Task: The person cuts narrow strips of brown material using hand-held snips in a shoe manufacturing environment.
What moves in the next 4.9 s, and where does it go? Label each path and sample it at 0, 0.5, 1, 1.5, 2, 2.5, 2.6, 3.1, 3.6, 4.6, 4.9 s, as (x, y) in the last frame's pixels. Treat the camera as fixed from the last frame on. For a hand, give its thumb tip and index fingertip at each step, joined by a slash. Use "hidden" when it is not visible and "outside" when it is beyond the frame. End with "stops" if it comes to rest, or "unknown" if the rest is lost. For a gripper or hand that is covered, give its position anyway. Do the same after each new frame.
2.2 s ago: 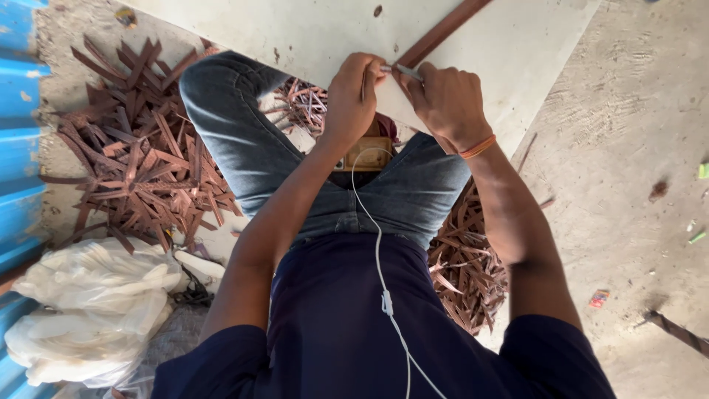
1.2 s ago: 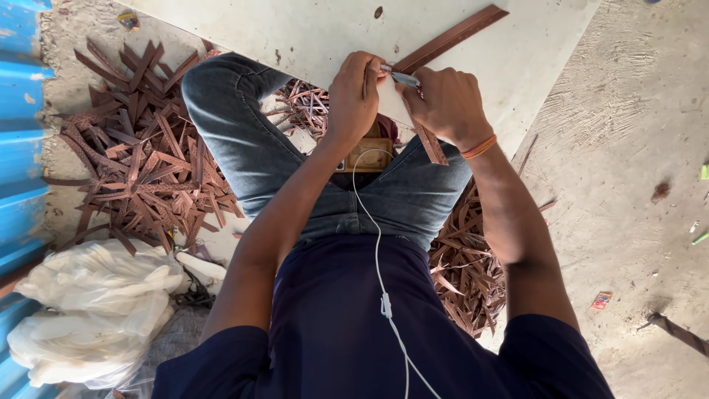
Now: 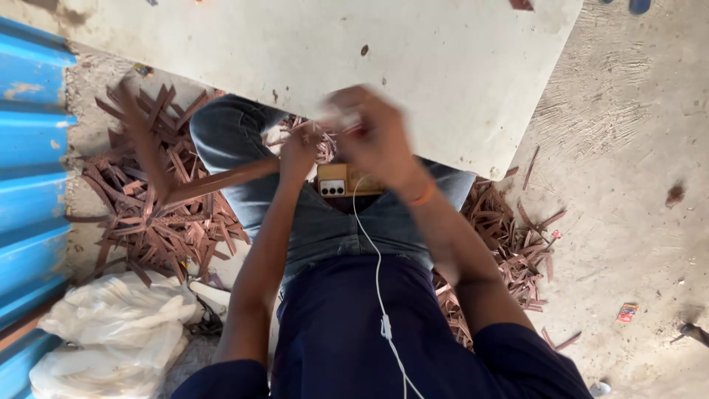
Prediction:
metal snips with red handle: (348, 124) (471, 109) (471, 103) (472, 104) (481, 115) (442, 127) (405, 142) (429, 117) (435, 89) (406, 113) (396, 102)
brown V-shaped strap: hidden hidden outside outside (372, 67) (373, 96) (370, 97) (371, 91) (376, 93) stops
narrow brown strip: hidden hidden hidden hidden (392, 43) (394, 93) (394, 93) (381, 86) (385, 92) (369, 90) (371, 94)
left hand: (314, 140)/(314, 137) outside outside unknown
right hand: (332, 127)/(336, 105) (462, 95)/(456, 104) (461, 88)/(457, 97) (459, 90)/(458, 101) (472, 99)/(463, 106) (441, 117)/(441, 111) (410, 132)/(414, 120) (410, 117)/(422, 102) (418, 87)/(429, 80) (390, 106)/(412, 116) (391, 104)/(412, 115)

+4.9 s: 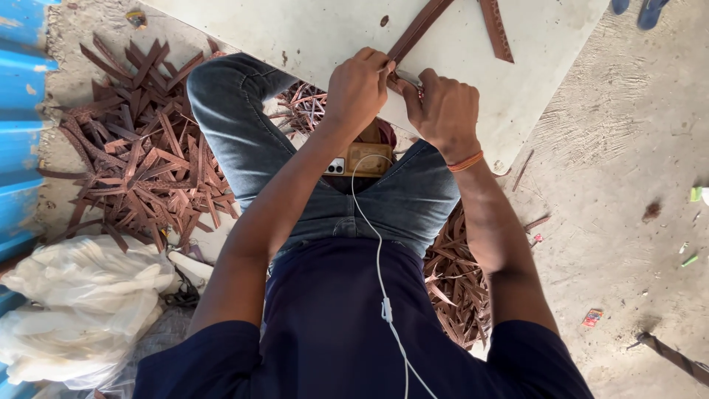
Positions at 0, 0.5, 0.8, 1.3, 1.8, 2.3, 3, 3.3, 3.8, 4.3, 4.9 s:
narrow brown strip: (384, 69) (389, 72) (371, 52) (376, 68) (376, 76) (385, 74) (353, 70) (376, 70) (384, 67) (369, 74) (355, 71)
left hand: (390, 64)/(384, 69) (390, 71)/(386, 69) (384, 58)/(380, 64) (386, 67)/(384, 70) (388, 72)/(386, 71) (389, 75)/(387, 72) (387, 83)/(386, 72) (388, 69)/(386, 71) (383, 65)/(382, 68) (380, 70)/(381, 73) (371, 67)/(374, 69)

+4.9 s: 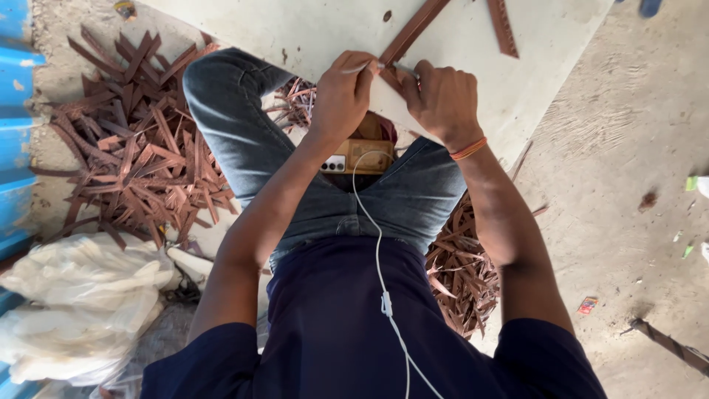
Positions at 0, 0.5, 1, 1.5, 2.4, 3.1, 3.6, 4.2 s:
metal snips with red handle: (404, 70) (399, 73) (400, 68) (395, 66) (399, 71) (417, 71) (462, 0) (420, 83)
brown V-shaped strap: (388, 62) (391, 60) (391, 58) (387, 58) (385, 64) (395, 71) (201, 118) hidden
narrow brown strip: (357, 69) (365, 64) (355, 49) (348, 60) (340, 37) (314, 117) hidden hidden
brown V-shaped strap: (501, 22) (501, 22) (501, 22) (501, 22) (501, 22) (501, 22) (501, 22) (384, 39)
narrow brown strip: hidden hidden hidden hidden outside outside (437, 19) (393, 42)
left hand: (373, 64)/(376, 66) (378, 60)/(373, 66) (372, 59)/(369, 64) (364, 57)/(369, 65) (347, 45)/(356, 43) (302, 101)/(311, 101) (326, 108)/(328, 105) (339, 126)/(338, 126)
right hand: (404, 72)/(423, 92) (393, 74)/(420, 91) (394, 73)/(420, 89) (395, 67)/(414, 85) (389, 73)/(413, 89) (399, 83)/(423, 73) (439, 9)/outside (411, 89)/(425, 69)

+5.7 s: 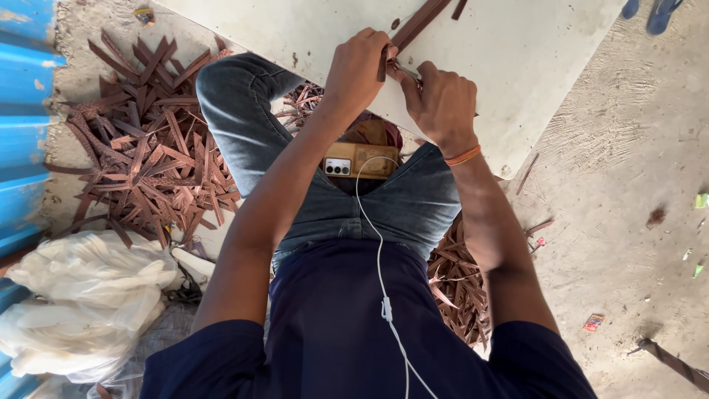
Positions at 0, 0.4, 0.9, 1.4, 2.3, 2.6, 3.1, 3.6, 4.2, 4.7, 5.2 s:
metal snips with red handle: (410, 74) (409, 73) (407, 69) (410, 70) (410, 68) (407, 70) (411, 77) (406, 73) (404, 67) (399, 65) (398, 65)
narrow brown strip: (383, 62) (385, 62) (385, 58) (382, 55) (376, 74) (375, 61) (388, 67) (376, 65) (368, 43) (373, 62) (364, 53)
left hand: (392, 49)/(385, 51) (390, 52)/(386, 52) (392, 51)/(387, 54) (390, 47)/(388, 56) (387, 68)/(390, 60) (389, 83)/(390, 71) (393, 67)/(388, 60) (382, 53)/(381, 55) (374, 43)/(373, 52) (372, 51)/(374, 59) (365, 51)/(365, 54)

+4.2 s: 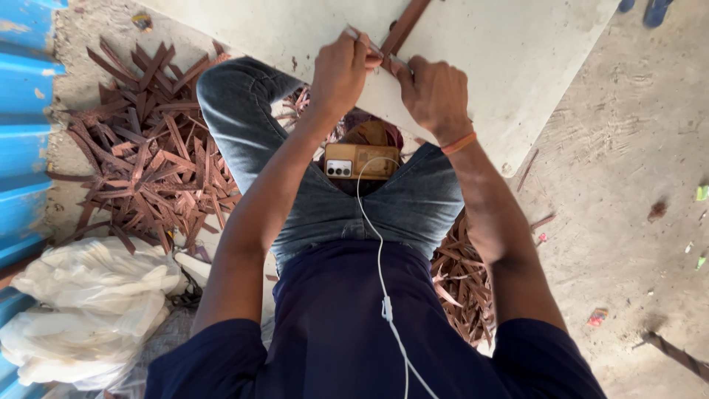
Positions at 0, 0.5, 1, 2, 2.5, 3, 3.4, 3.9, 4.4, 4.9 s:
metal snips with red handle: (400, 64) (395, 62) (394, 63) (423, 80) (344, 108) (505, 71) (499, 71) (438, 45) (457, 50) (437, 60)
brown V-shaped strap: (389, 52) (389, 52) (387, 52) (388, 65) (190, 156) hidden hidden hidden hidden hidden
narrow brown strip: (363, 41) (369, 60) (359, 51) (209, 116) hidden hidden hidden hidden hidden hidden
brown V-shaped strap: hidden hidden hidden hidden hidden outside (438, 27) (413, 39) (415, 43) (410, 46)
narrow brown strip: (458, 0) (458, 0) (458, 0) (458, 0) (458, 0) (458, 0) (452, 12) (424, 48) (427, 61) (412, 53)
left hand: (369, 41)/(369, 50) (368, 49)/(369, 57) (361, 49)/(360, 52) (223, 113)/(234, 107) (340, 129)/(339, 125) (482, 10)/outside (434, 42)/(430, 38) (418, 61)/(408, 47) (410, 61)/(413, 46) (398, 45)/(400, 44)
right hand: (395, 63)/(415, 85) (388, 64)/(412, 82) (386, 67)/(410, 80) (400, 85)/(427, 69) (328, 112)/(333, 83) (496, 55)/(493, 65) (481, 60)/(481, 71) (429, 50)/(434, 31) (435, 54)/(442, 64) (426, 58)/(430, 52)

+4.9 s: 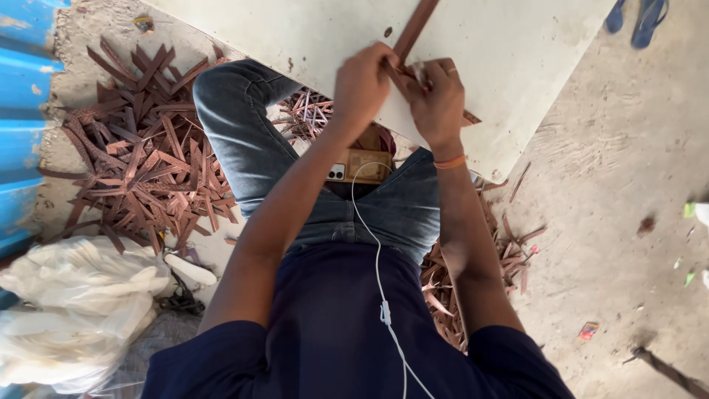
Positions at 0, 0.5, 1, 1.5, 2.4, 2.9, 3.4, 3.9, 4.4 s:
metal snips with red handle: (422, 79) (427, 107) (422, 158) (424, 154) (447, 160) (443, 138) (432, 149) (459, 141) (446, 114)
narrow brown strip: (399, 70) (292, 111) (352, 129) (349, 128) (340, 158) (394, 157) (400, 145) (317, 113) hidden
left hand: (385, 62)/(387, 61) (308, 109)/(323, 113) (352, 126)/(366, 132) (355, 127)/(368, 132) (350, 158)/(353, 145) (374, 233)/(377, 141) (375, 171)/(382, 152) (311, 125)/(316, 122) (312, 108)/(308, 102)
right hand: (411, 76)/(415, 70) (398, 100)/(407, 93) (392, 151)/(397, 135) (407, 144)/(405, 146) (423, 152)/(416, 148) (410, 136)/(412, 139) (410, 142)/(402, 151) (440, 128)/(434, 125) (433, 108)/(442, 92)

